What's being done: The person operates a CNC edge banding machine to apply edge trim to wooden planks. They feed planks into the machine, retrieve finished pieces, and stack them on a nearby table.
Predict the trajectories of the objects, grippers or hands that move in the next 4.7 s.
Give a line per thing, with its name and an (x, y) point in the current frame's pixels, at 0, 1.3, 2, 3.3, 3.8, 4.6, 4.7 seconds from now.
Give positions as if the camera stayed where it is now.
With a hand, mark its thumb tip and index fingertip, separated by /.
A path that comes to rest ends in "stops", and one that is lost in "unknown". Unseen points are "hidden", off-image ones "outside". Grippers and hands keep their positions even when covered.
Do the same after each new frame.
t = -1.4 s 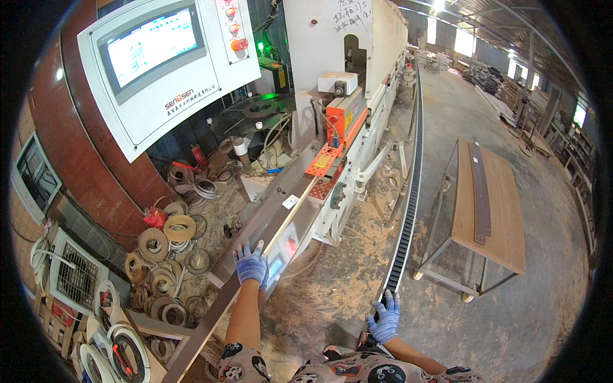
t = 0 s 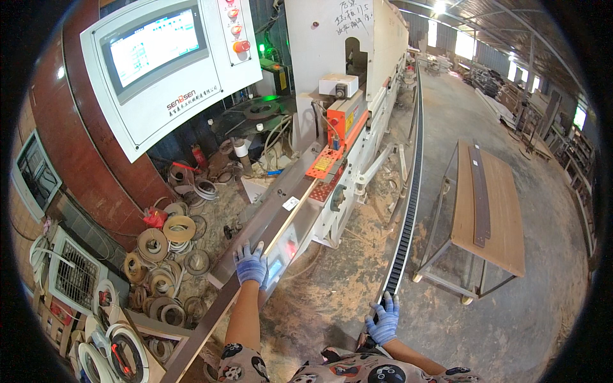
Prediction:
narrow dark brown plank: (245, 271) (245, 269) (271, 234) (338, 185) (338, 185) hidden hidden
narrow dark brown plank: (485, 190) (485, 190) (485, 190) (485, 190) (487, 195) (458, 247) (458, 248)
wider dark brown plank: (480, 197) (480, 197) (480, 197) (475, 196) (468, 204) stops
left hand: (265, 257)/(261, 242) (265, 256)/(260, 242) (285, 228)/(278, 215) (391, 270)/(393, 244) (403, 261)/(397, 243) (424, 292)/(415, 279) (420, 293)/(411, 280)
right hand: (368, 319)/(373, 306) (368, 319)/(372, 306) (374, 319)/(379, 306) (460, 251)/(472, 248) (478, 264)/(481, 263) (454, 253)/(442, 254) (451, 257)/(438, 257)

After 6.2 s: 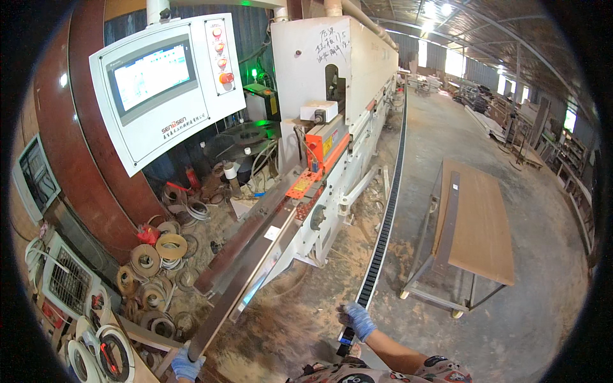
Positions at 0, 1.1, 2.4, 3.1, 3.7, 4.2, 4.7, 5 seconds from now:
narrow dark brown plank: (244, 274) (223, 285) (231, 269) (233, 264) stops
left hand: (202, 349)/(192, 342) (228, 292)/(225, 280) (240, 277)/(235, 264) stops
right hand: (342, 307)/(339, 307) (346, 328)/(349, 314) stops

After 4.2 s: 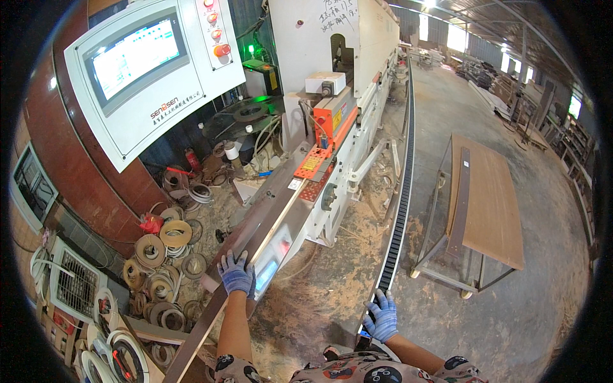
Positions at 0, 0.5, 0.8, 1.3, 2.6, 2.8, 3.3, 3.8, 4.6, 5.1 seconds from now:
narrow dark brown plank: (243, 256) (244, 255) (243, 254) (262, 233) (282, 214) (282, 214) (282, 214) (282, 214) hidden hidden
wider dark brown plank: (463, 196) (463, 196) (463, 196) (463, 196) (463, 208) (469, 217) (394, 292) (297, 337) (234, 323) (234, 284)
left hand: (251, 265)/(244, 253) (252, 265)/(245, 252) (252, 263)/(245, 251) (265, 241)/(259, 229) (434, 282)/(429, 276) (433, 283)/(430, 278) (312, 367)/(307, 352) outside (252, 328)/(238, 313) (256, 280)/(244, 265)
right hand: (365, 318)/(367, 304) (365, 318)/(367, 304) (365, 318)/(367, 304) (364, 319)/(368, 305) (433, 268)/(426, 268) (424, 272)/(414, 274) (444, 234)/(431, 234) (325, 295)/(317, 296) (313, 310)/(306, 304) (366, 309)/(376, 289)

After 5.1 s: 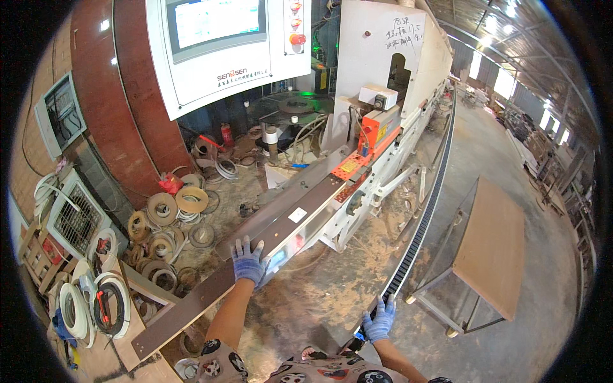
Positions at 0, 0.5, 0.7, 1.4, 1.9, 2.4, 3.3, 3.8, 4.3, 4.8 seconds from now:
wider dark brown plank: (249, 257) (255, 249) (257, 248) (260, 245) (261, 244) (262, 244) (263, 242) (263, 242) hidden hidden
left hand: (269, 260)/(261, 243) (279, 249)/(271, 234) unknown

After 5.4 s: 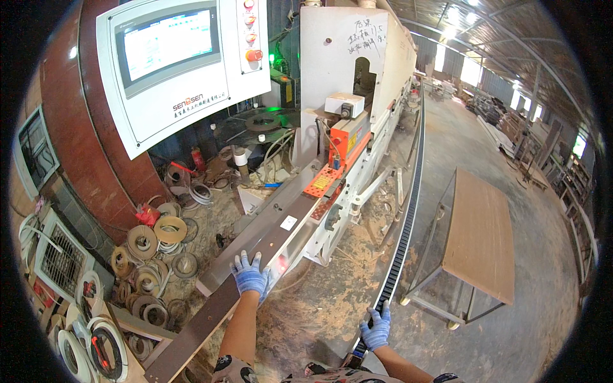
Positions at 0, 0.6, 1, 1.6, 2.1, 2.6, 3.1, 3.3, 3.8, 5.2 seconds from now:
wider dark brown plank: (247, 270) (261, 252) (282, 230) (291, 235) hidden hidden hidden hidden hidden hidden
wheeled table with brown top: (482, 233) (482, 233) (482, 233) (482, 233) (484, 229) (485, 218) (490, 200) (488, 192) (486, 178) (473, 137)
left hand: (268, 268)/(257, 253) (278, 255)/(267, 241) (292, 236)/(282, 223) (423, 293)/(421, 272) (437, 284)/(439, 265) (445, 262)/(446, 248) (456, 219)/(452, 217) (461, 207)/(448, 210) (460, 196)/(451, 189) (459, 149)/(455, 146)
right hand: (363, 323)/(369, 310) (359, 325)/(366, 312) (356, 323)/(364, 310) (441, 339)/(449, 330) (472, 303)/(481, 291) (480, 270)/(485, 263) (484, 243)/(487, 235) (484, 233)/(486, 225) (485, 209)/(487, 204) (479, 153)/(479, 149)

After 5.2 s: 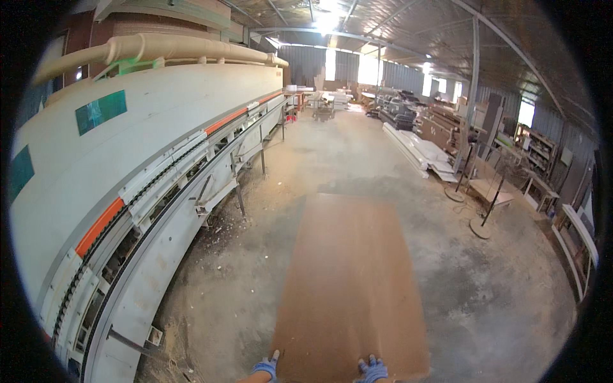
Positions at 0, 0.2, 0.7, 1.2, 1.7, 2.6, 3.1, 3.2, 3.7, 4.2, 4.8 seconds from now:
wheeled table with brown top: (352, 282) (352, 237) (341, 170) (336, 145) (334, 129) (333, 112) (333, 110) (334, 109) (334, 106) (334, 103) (337, 100)
left hand: (280, 373)/(273, 352) (287, 335)/(281, 319) (302, 247)/(292, 254) (305, 213)/(301, 206) (308, 180)/(308, 174) (313, 148)/(311, 145) (316, 136)/(316, 134) (316, 134)/(317, 132) (318, 128)/(319, 126) (321, 122)/(321, 120) (324, 117)/(325, 116)
right hand: (359, 375)/(364, 357) (381, 323)/(399, 309) (389, 247)/(408, 244) (379, 207)/(391, 206) (370, 174)/(377, 180) (357, 142)/(364, 147) (357, 139)/(360, 142) (358, 139)/(361, 141) (356, 132)/(359, 134) (354, 126)/(357, 129) (353, 120)/(355, 122)

